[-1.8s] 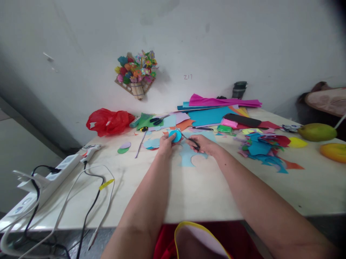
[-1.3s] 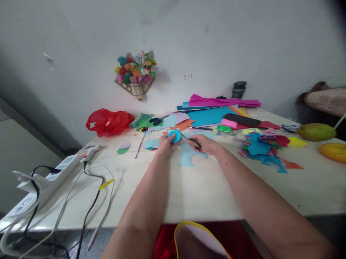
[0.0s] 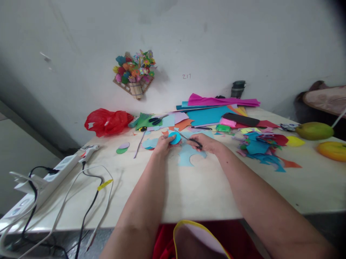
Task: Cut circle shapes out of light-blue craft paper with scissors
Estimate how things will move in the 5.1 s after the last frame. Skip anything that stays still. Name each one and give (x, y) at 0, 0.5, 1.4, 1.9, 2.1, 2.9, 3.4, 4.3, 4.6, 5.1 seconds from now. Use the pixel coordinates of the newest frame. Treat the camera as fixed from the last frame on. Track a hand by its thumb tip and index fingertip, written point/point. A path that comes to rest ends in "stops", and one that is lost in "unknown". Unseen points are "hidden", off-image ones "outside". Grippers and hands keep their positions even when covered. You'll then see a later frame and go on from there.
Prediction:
blue paper circle stack: (174, 138) (175, 139) (178, 140) (179, 140) (180, 140) (182, 141) (181, 137) (174, 135) stops
left hand: (179, 135)/(177, 137) (179, 136)/(177, 138) (181, 137)/(180, 140) (183, 137)/(182, 140) (184, 138)/(182, 141) (187, 139)/(184, 140) (187, 134)/(184, 137) (179, 132)/(177, 134) stops
right hand: (186, 143)/(193, 144) (188, 141)/(196, 142) (191, 143)/(193, 140) (194, 145)/(193, 144) (185, 133)/(189, 143) (184, 136)/(187, 138) (185, 132)/(186, 136) (196, 146)/(193, 143) (197, 144)/(195, 140) (198, 142)/(194, 140)

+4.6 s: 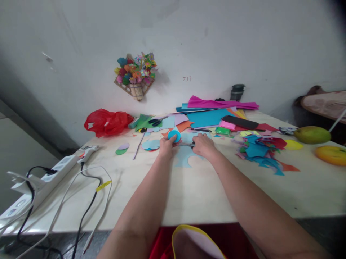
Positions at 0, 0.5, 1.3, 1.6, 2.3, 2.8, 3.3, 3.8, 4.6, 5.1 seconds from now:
right hand: (197, 146)/(194, 142) (197, 144)/(193, 142) (182, 140)/(188, 143) (181, 143)/(189, 146) (181, 142)/(188, 146) (180, 142)/(188, 146) (180, 142)/(187, 146) (180, 143)/(187, 146) (182, 144)/(187, 146) (184, 145)/(188, 146)

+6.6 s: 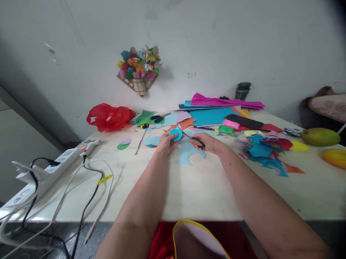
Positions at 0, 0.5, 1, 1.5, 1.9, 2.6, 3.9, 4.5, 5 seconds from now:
left hand: (180, 133)/(178, 132) (181, 134)/(179, 133) (182, 135)/(180, 134) (181, 136)/(180, 136) (182, 137)/(179, 139) (184, 138)/(180, 141) (183, 140)/(180, 142) stops

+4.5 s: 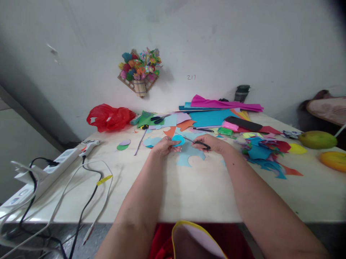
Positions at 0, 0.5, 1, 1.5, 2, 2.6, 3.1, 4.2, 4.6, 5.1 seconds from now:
blue paper circle stack: (178, 140) (178, 141) (178, 141) (179, 142) (177, 138) (184, 142) (185, 144) (176, 133) stops
left hand: (183, 142)/(179, 144) (184, 142)/(180, 144) (184, 143)/(180, 145) (184, 144)/(180, 146) (182, 138)/(179, 142) (190, 143)/(186, 144) (193, 146)/(188, 147) (181, 131)/(178, 133) (179, 131)/(177, 132) (177, 130)/(174, 132)
right hand: (190, 145)/(195, 148) (190, 146)/(193, 147) (191, 147)/(192, 148) (191, 146)/(195, 147) (191, 147)/(194, 146) (188, 138)/(185, 139) (187, 140)/(189, 144) (195, 140)/(194, 140) (196, 147)/(195, 143) (197, 144)/(194, 141)

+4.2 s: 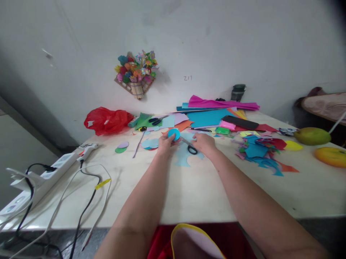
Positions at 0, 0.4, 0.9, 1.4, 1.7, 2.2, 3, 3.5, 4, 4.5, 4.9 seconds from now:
black-handled scissors: (189, 146) (189, 145) (189, 142) (190, 137) stops
right hand: (193, 140)/(192, 140) (195, 147)/(193, 143) (195, 145)/(192, 141) (183, 137)/(187, 140) (181, 140)/(188, 144) (181, 140)/(187, 145) (181, 141)/(188, 144) (183, 141)/(190, 143) (182, 140)/(190, 143) (183, 141)/(190, 144) (185, 142)/(191, 144)

